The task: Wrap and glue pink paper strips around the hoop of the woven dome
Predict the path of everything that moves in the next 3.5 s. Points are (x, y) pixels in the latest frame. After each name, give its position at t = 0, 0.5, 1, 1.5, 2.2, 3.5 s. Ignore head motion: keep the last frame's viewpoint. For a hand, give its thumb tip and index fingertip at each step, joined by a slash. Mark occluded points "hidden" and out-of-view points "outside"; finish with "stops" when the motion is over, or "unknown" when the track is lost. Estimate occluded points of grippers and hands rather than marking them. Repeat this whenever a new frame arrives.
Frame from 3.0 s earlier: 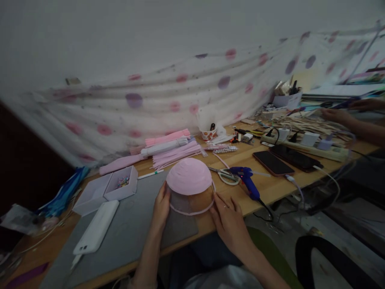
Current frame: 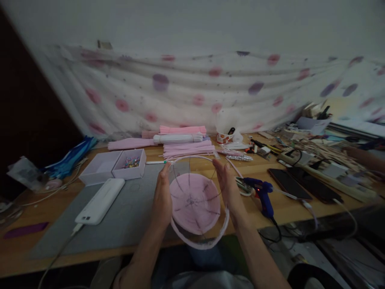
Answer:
pink woven dome with hoop: (196, 201) (200, 186) (204, 186) (202, 181) (199, 176) (195, 178)
left hand: (159, 172)/(168, 163) (190, 156)/(192, 145) (170, 170)/(176, 159) (168, 156)/(174, 149) (182, 167)/(173, 159) (173, 172)/(165, 157)
right hand: (226, 165)/(211, 159) (222, 159)/(219, 152) (232, 162)/(223, 158) (234, 168)/(227, 168) (217, 164)/(224, 153) (228, 176)/(227, 166)

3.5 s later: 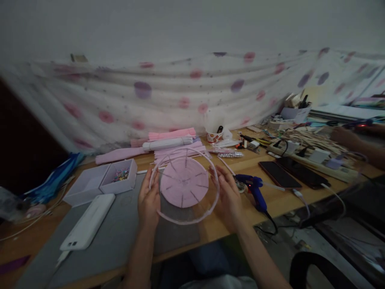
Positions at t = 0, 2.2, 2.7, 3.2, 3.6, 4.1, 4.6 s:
pink woven dome with hoop: (185, 183) (193, 184) (187, 189) (189, 190) (187, 188) (185, 184) (183, 182)
pink paper strip: hidden hidden hidden hidden hidden (187, 126) (205, 208)
left hand: (161, 180)/(153, 165) (174, 203)/(176, 200) (161, 202)/(168, 199) (164, 203)/(170, 200) (161, 202)/(168, 200) (160, 196)/(163, 192) (184, 213)/(186, 209)
right hand: (217, 176)/(215, 166) (244, 188)/(242, 175) (216, 152)/(213, 155) (185, 155)/(184, 152) (185, 144)/(184, 140) (193, 130)/(191, 134) (213, 208)/(216, 213)

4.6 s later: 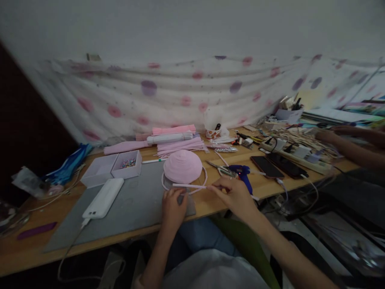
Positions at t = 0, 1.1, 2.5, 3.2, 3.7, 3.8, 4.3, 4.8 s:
pink woven dome with hoop: (183, 169) (180, 162) (201, 168) (193, 167) (198, 169) (198, 168) (196, 169) (193, 182)
pink paper strip: (202, 187) (203, 179) (222, 164) (220, 168) (200, 181) (200, 183) (197, 180) (190, 189)
left hand: (184, 194)/(185, 192) (176, 180)/(171, 177) (171, 169)/(171, 166) (175, 174)/(168, 166) (182, 181)/(179, 171) (182, 181)/(180, 171) (180, 182)/(176, 170) (183, 195)/(177, 183)
right hand: (208, 186)/(210, 191) (210, 179)/(213, 185) (220, 171)/(217, 172) (223, 169)/(222, 173) (209, 184)/(211, 191) (209, 185)/(210, 191) (206, 183)/(206, 185) (199, 191)/(195, 192)

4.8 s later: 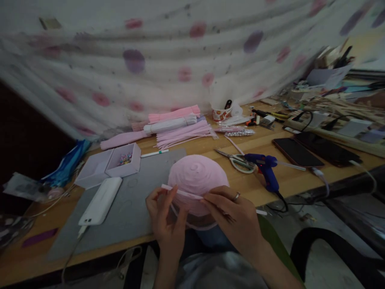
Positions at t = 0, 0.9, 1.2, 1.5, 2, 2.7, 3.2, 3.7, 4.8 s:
pink woven dome with hoop: (198, 185) (195, 190) (195, 190) (195, 190) (197, 185) (202, 181) (205, 180) (206, 183) (208, 184)
pink paper strip: (194, 196) (209, 184) (210, 186) (208, 187) (188, 219) (203, 206) (208, 207) (211, 212) (214, 207)
left hand: (186, 202)/(177, 188) (125, 199)/(126, 194) (133, 199)/(128, 189) (121, 200)/(132, 199) (175, 211)/(180, 209) (186, 207)/(180, 190) (189, 204)/(183, 190) (192, 205)/(187, 193) (193, 204)/(190, 195)
right hand: (205, 200)/(200, 201) (217, 192)/(216, 195) (220, 194)/(218, 196) (217, 195)/(216, 196) (204, 228)/(194, 225) (218, 216)/(214, 221) (226, 217)/(219, 220) (229, 225)/(221, 225) (234, 215)/(223, 213)

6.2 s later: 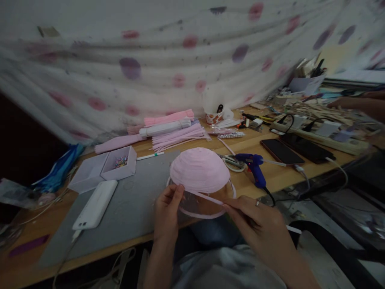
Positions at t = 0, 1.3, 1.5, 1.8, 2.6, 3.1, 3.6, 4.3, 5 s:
pink woven dome with hoop: (200, 175) (182, 180) (180, 180) (183, 180) (173, 175) (167, 172) (164, 173) (176, 171) (174, 173)
pink paper strip: (211, 199) (203, 189) (205, 187) (214, 180) (201, 172) (186, 180) (183, 181) (190, 182) (191, 181)
right hand: (229, 206)/(221, 208) (225, 182)/(223, 187) (227, 177)/(225, 180) (226, 171)/(225, 176) (203, 169)/(207, 176) (195, 174)/(196, 175) (190, 177)/(191, 178) (198, 179)/(200, 183) (202, 175)/(203, 177)

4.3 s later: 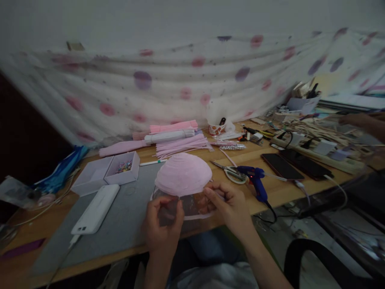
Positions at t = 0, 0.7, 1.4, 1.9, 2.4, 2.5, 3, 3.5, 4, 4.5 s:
pink woven dome with hoop: (183, 180) (180, 181) (179, 184) (181, 186) (186, 188) (186, 187) (185, 188) (184, 189) stops
pink paper strip: (196, 191) (196, 190) (197, 193) (200, 197) (205, 201) (206, 201) (206, 201) (204, 201) (204, 202) (204, 205)
left hand: (179, 201)/(171, 200) (174, 204)/(166, 210) (174, 209)/(169, 215) (177, 212)/(173, 218) (186, 216)/(184, 222) (187, 216)/(185, 221) (186, 216)/(185, 221) (184, 216)/(184, 223) (183, 218)/(183, 225) (184, 220)/(183, 225)
right hand: (205, 189)/(205, 192) (207, 185)/(208, 187) (206, 178)/(209, 182) (208, 179)/(210, 186) (214, 179)/(217, 186) (215, 179)/(216, 186) (215, 181)/(213, 184) (213, 185)/(210, 184) (211, 185)/(209, 190) (212, 186)/(210, 194)

